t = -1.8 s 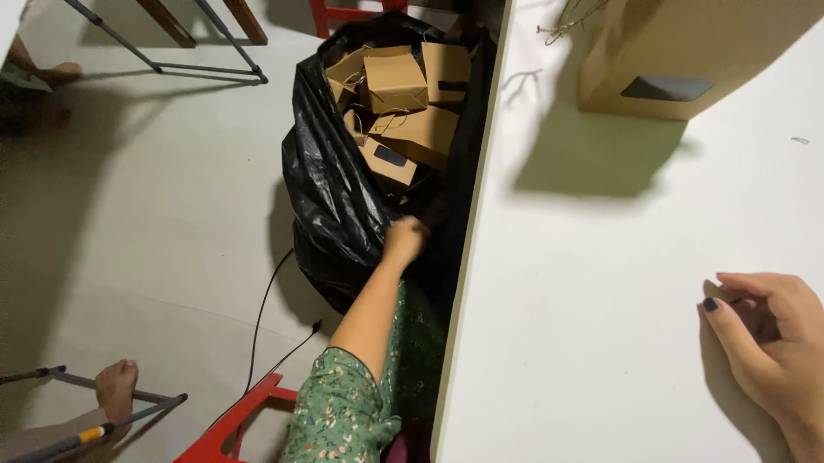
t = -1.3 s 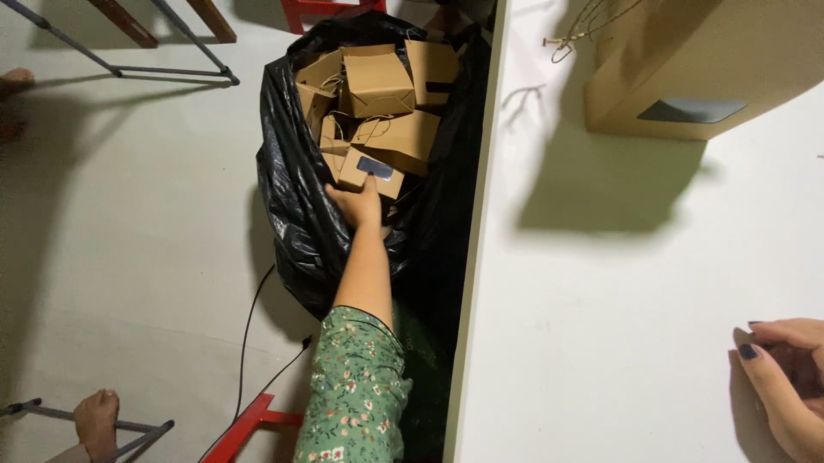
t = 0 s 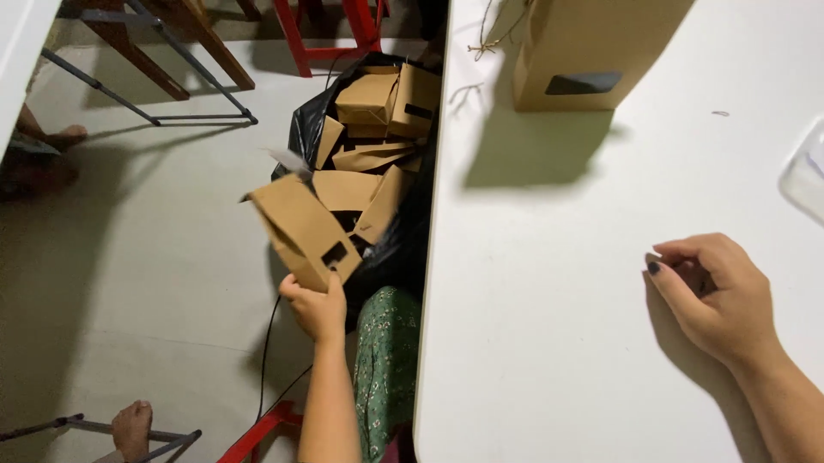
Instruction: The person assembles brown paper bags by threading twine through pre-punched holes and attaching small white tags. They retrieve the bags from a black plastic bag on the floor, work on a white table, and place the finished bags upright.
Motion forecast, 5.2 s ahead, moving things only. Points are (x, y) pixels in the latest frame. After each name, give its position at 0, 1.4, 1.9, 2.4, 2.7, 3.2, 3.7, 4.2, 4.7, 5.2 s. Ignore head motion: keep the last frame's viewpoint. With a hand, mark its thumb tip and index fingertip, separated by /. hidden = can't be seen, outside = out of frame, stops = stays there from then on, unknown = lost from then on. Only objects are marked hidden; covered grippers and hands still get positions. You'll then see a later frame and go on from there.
black plastic bag: (367, 193) (367, 193) (367, 193) (341, 203) (342, 212) (346, 213) (346, 204) (353, 202) (352, 211) (343, 228)
brown paper window bag: (304, 231) hidden outside (742, 438) (706, 413) (685, 385) (667, 366) (667, 342) (661, 341) (656, 343)
left hand: (332, 278)/(297, 280) (634, 312)/(615, 291) (486, 199)/(501, 171) (383, 249)/(373, 224) (346, 303)/(351, 290) (351, 278)/(315, 259) (371, 240)/(355, 208) (335, 229)/(337, 230) (265, 221)/(249, 224) (219, 267)/(217, 269)
right hand: (659, 265)/(658, 254) (712, 273)/(695, 262) (715, 309)/(695, 297) (713, 295)/(693, 293) (709, 294)/(691, 289) (707, 292)/(689, 287) (708, 295)/(691, 286) (721, 297)/(714, 284) (719, 290)/(706, 283) (715, 286)/(706, 274)

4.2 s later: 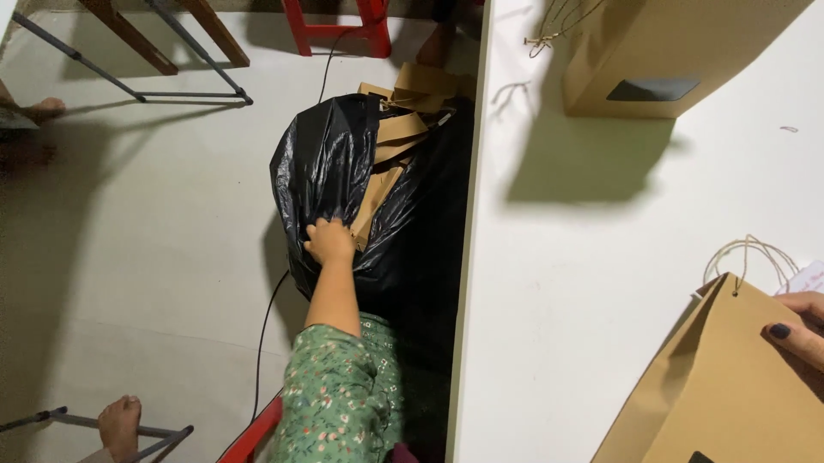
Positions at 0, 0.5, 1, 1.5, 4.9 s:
black plastic bag: (360, 199) (362, 216) (353, 242) (352, 247) (383, 341)
brown paper window bag: (724, 383) (715, 378) (716, 383) (710, 387) (703, 380)
left hand: (340, 228)/(342, 229) (269, 225)/(251, 228) (220, 279)/(218, 281) (272, 275)/(271, 278) (344, 249)/(341, 243)
right hand: (766, 325)/(755, 309) (761, 317)/(744, 306) (764, 315)/(751, 300) (753, 312)/(742, 300) (754, 315)/(740, 301)

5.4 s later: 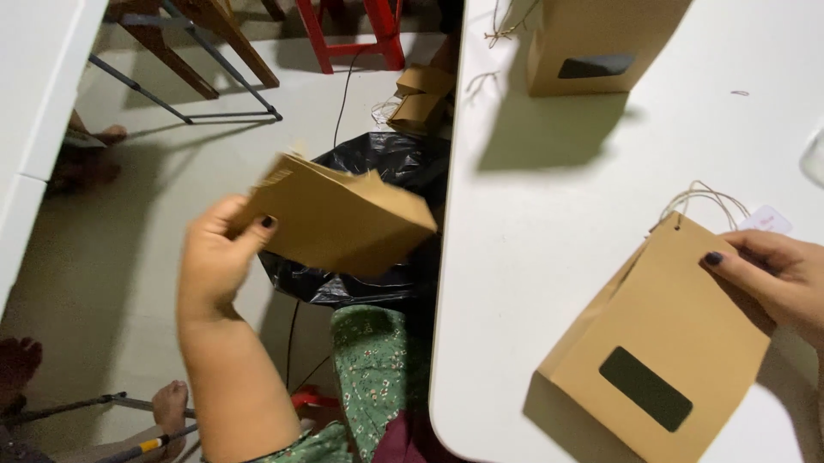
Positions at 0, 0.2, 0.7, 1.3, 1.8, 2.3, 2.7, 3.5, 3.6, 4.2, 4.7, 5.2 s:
brown paper window bag: (663, 341) (665, 345) outside outside outside outside outside outside outside outside stops
brown paper window bag: (341, 219) (312, 167) (633, 405) (648, 386) (644, 387) (692, 373) (637, 375) (615, 422) (611, 420) (608, 398) (614, 398) (623, 404)
piece of brown twine: hidden (160, 14) (708, 271) (739, 251) (704, 237) (765, 223) (817, 249) (717, 274) (714, 275) (726, 264) (625, 254) (646, 266)
small white tag: hidden hidden hidden hidden hidden hidden hidden (753, 346) (741, 349) (742, 370) hidden hidden
left hand: (274, 220)/(274, 204) (193, 194)/(177, 145) (629, 297)/(606, 291) (667, 268)/(642, 268) (667, 245)/(618, 227) (700, 258)/(667, 249) (685, 287)/(695, 302) (608, 285)/(605, 291) (605, 277)/(601, 285) (620, 248)/(604, 249) (617, 213)/(608, 215) (660, 248)/(640, 247)
right hand: (707, 255)/(697, 256) (708, 255)/(697, 256) outside/(804, 287) outside (723, 427)/(743, 372) outside/(789, 333) (704, 414)/(716, 339) (785, 418)/outside (789, 445)/(817, 398) outside (640, 293)/(635, 259) (643, 277)/(648, 271)

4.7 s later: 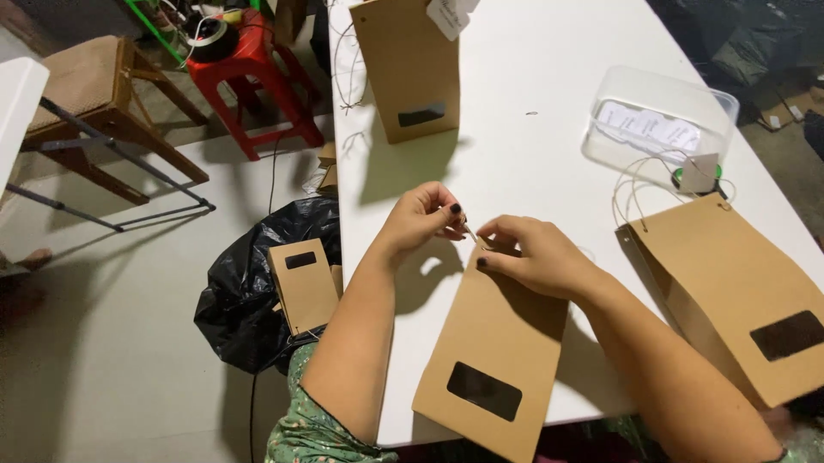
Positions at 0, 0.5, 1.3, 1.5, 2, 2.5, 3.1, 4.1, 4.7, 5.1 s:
piece of brown twine: (474, 235) (489, 240) (490, 230) (492, 233) (491, 237) (484, 258) (478, 258) (482, 252) (492, 244) (482, 259)
left hand: (462, 207)/(459, 212) (492, 224)/(482, 228) (478, 212)/(471, 207) (483, 232)/(481, 230) (483, 232)/(480, 239) (475, 258)/(469, 267) (467, 256)/(468, 259) (468, 255)/(473, 261) (493, 245)/(495, 245) (475, 238)/(471, 244)
right hand: (486, 260)/(481, 237) (490, 249)/(492, 244) (498, 235)/(497, 235) (500, 233)/(499, 233) (499, 237)/(497, 234) (487, 265)/(495, 265) (481, 256)/(487, 261) (495, 244)/(486, 238) (512, 225)/(507, 218) (500, 264)/(500, 260)

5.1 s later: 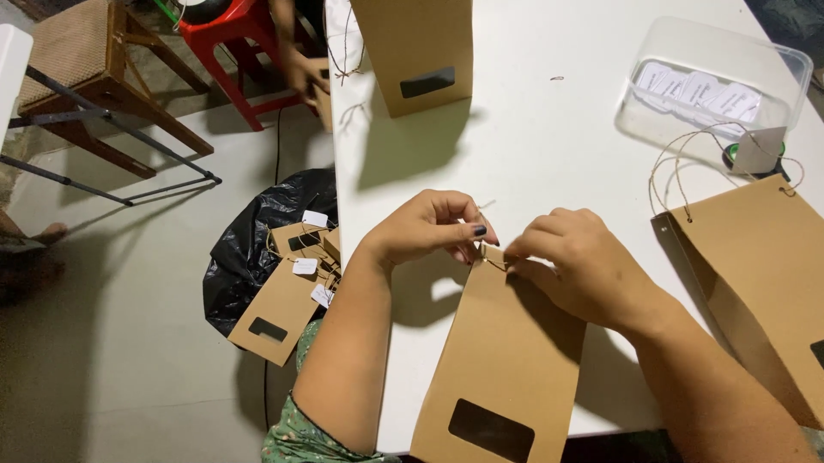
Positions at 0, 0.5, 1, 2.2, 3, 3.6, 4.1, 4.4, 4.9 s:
brown paper window bag: (505, 360) (489, 343) (484, 348) (504, 283) (527, 380) (535, 385) (539, 383) (539, 384) (547, 392)
piece of brown twine: (492, 255) (511, 225) (538, 217) (468, 162) (450, 177) (454, 192) (499, 230) (487, 249) (507, 342)
small white tag: hidden hidden hidden (581, 182) (511, 235) (501, 230) (493, 255) (491, 265) (497, 297)
left hand: (484, 232)/(480, 237) (493, 214)/(494, 215) (485, 250)/(482, 234) (429, 166)/(434, 179) (494, 233)/(528, 210) (487, 220)/(487, 216) (489, 223)/(493, 221) (462, 261)/(473, 256) (473, 350)/(488, 349)
right hand: (513, 260)/(512, 256) (540, 225)/(536, 221) (591, 190)/(586, 195) (528, 207)/(533, 200) (482, 314)/(480, 303) (490, 312)/(491, 315) (508, 235)/(496, 219) (515, 251)/(501, 235) (522, 248)/(503, 242)

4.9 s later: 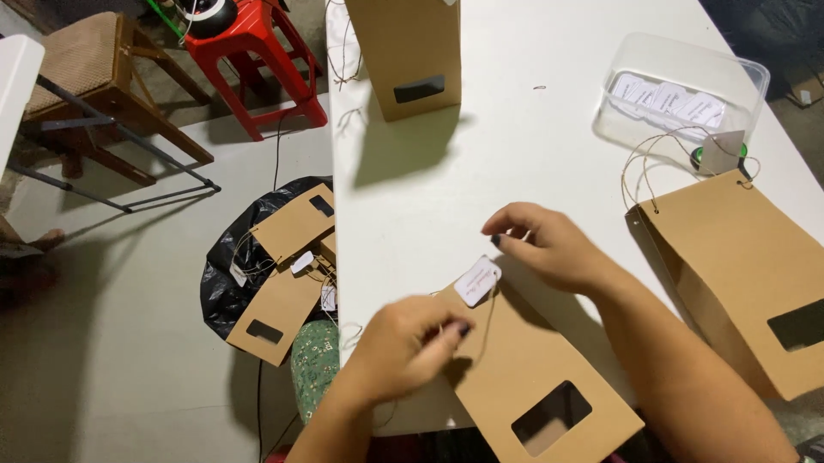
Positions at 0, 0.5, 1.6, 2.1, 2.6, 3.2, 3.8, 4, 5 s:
brown paper window bag: (525, 370) (525, 373) (489, 329) (480, 313) (480, 313) (490, 305) (565, 244) (575, 238) (534, 256)
piece of brown twine: (487, 322) (476, 263) (493, 170) (476, 164) (471, 166) (468, 165) (502, 158) (507, 162) (439, 145)
small white tag: (478, 280) (478, 270) (517, 247) (509, 218) (517, 224) (539, 202) (646, 152) (658, 147) (596, 170)
left hand: (456, 329)/(470, 328) (470, 266)/(477, 271) (462, 176)/(467, 184) (429, 164)/(436, 173) (425, 161)/(435, 175) (424, 157)/(434, 171) (448, 202)/(450, 209) (431, 194)/(437, 197) (364, 154)/(366, 154)
right hand: (504, 240)/(486, 235) (466, 288)/(480, 255) (516, 198)/(498, 200) (521, 232)/(522, 193) (522, 232)/(522, 191) (522, 214)/(532, 175) (625, 149)/(666, 117) (641, 145)/(686, 111) (574, 172)/(599, 133)

